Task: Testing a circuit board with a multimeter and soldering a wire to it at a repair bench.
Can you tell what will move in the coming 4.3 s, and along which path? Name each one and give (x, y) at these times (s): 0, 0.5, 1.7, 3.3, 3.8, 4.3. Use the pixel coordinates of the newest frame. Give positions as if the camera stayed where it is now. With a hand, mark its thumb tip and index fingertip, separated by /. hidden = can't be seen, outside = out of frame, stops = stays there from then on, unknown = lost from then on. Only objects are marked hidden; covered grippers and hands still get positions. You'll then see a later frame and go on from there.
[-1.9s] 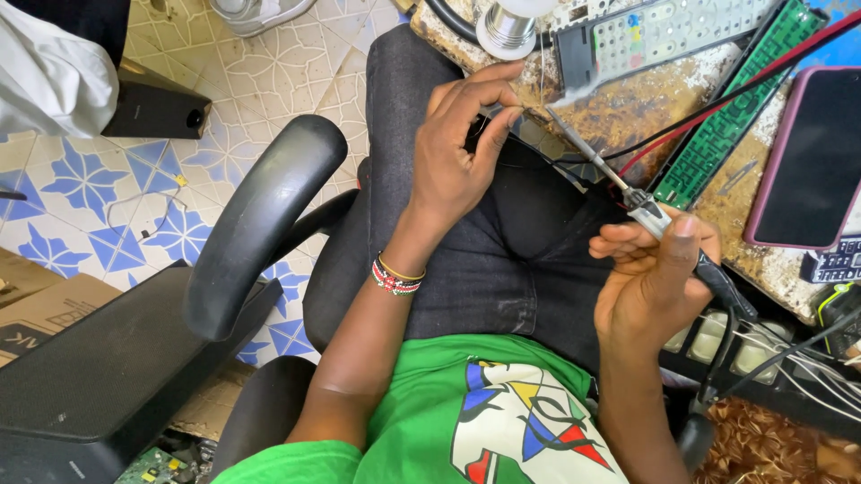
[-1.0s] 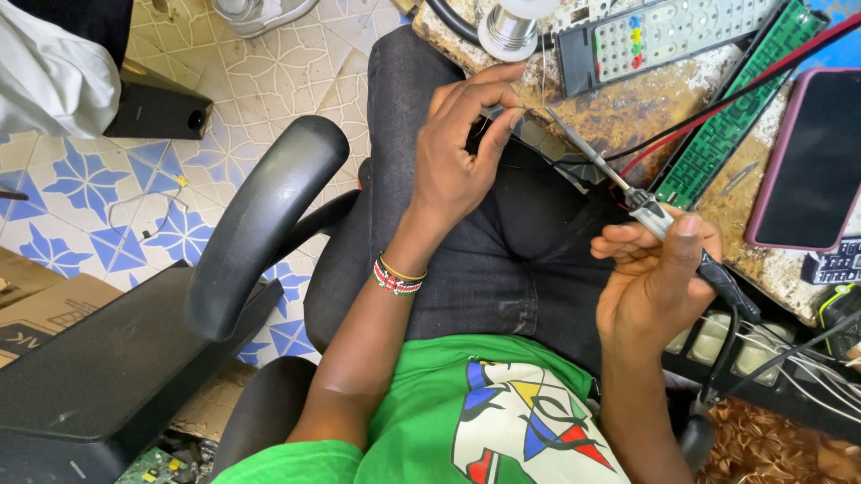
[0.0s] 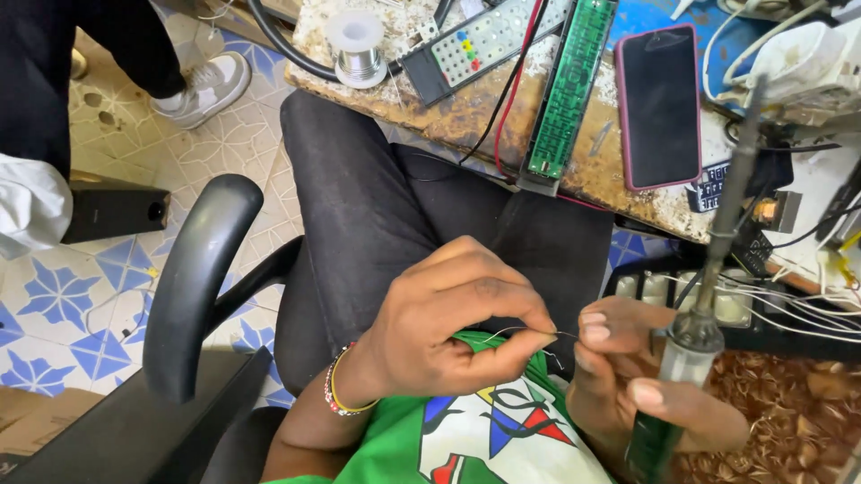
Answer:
soldering iron: (691, 347) (645, 277) (730, 290) hidden hidden (728, 212)
short thin wire: (538, 332) (563, 327) (543, 164) (598, 84) (599, 97) (589, 101)
left hand: (550, 332)/(545, 324) (597, 355)/(592, 351) (539, 166)/(537, 169) (588, 78)/(583, 82) (601, 98)/(595, 102) (585, 101)/(584, 101)
right hand: (630, 392)/(619, 346) (610, 335)/(605, 315) (711, 316)/(748, 277) (787, 366)/(770, 372) outside (755, 222)/(743, 220)

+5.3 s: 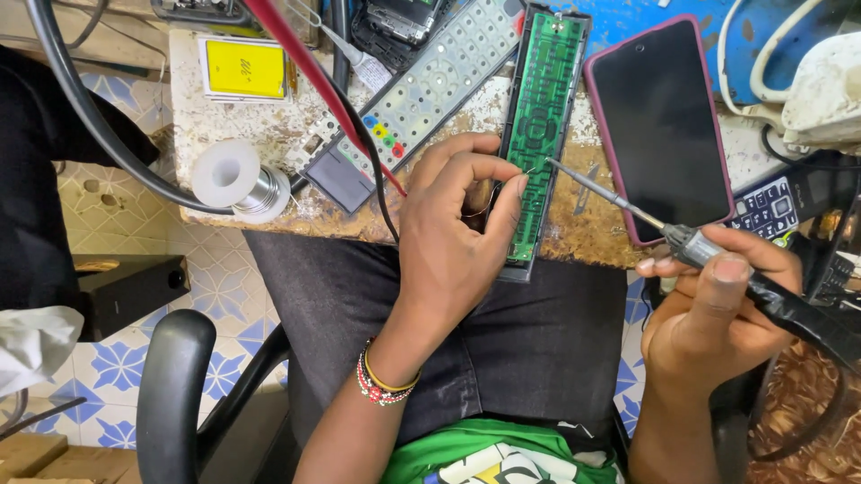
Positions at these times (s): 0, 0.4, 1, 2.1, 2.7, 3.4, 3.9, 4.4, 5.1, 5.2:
soldering iron: (694, 246) (693, 246) (719, 252) (690, 268) (673, 278) (677, 281) (704, 254) (708, 245) (754, 262) (741, 260)
short thin wire: (519, 176) (518, 176) (498, 204) (495, 203) (493, 203) (494, 202) (493, 201) (492, 194) stops
left hand: (513, 181)/(512, 181) (516, 181)/(512, 180) (525, 178)/(524, 172) (522, 174)/(520, 169) (521, 173)/(519, 169) (520, 173)/(520, 168) (518, 171)/(519, 166) (524, 167)/(516, 161) (529, 160)/(516, 168) (528, 161)/(517, 168)
right hand: (725, 260)/(713, 235) (726, 262)/(713, 237) (747, 264)/(732, 241) (696, 278)/(713, 255) (663, 289)/(692, 270) (667, 297)/(704, 275) (714, 286)/(722, 248) (698, 271)/(729, 235) (765, 275)/(773, 257) (745, 275)/(772, 260)

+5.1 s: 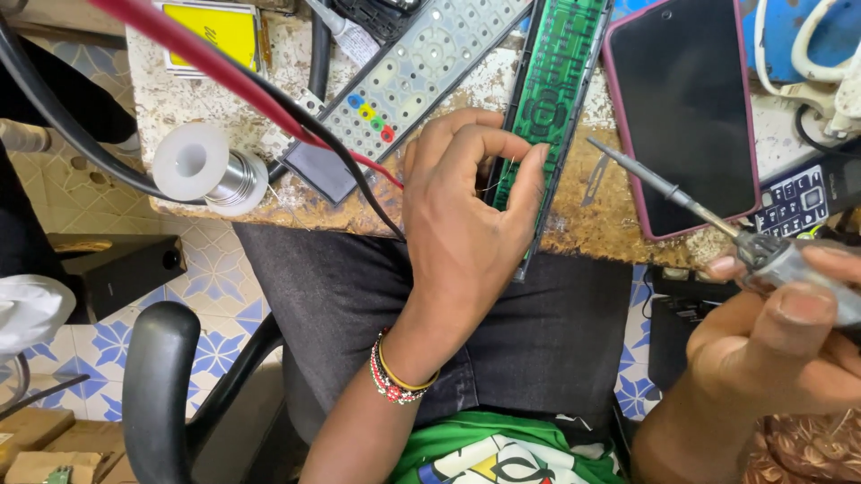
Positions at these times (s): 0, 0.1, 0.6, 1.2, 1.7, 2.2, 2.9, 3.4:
soldering iron: (787, 268) (773, 266) (737, 266) (739, 265) (739, 265) (738, 266) (735, 267) (743, 267)
right hand: (801, 285)/(808, 261) (778, 284)/(808, 266) (720, 269)/(749, 249) (723, 268)/(752, 250) (726, 267)/(753, 253) (721, 267)/(749, 251) (720, 270)/(748, 256) (726, 269)/(756, 258)

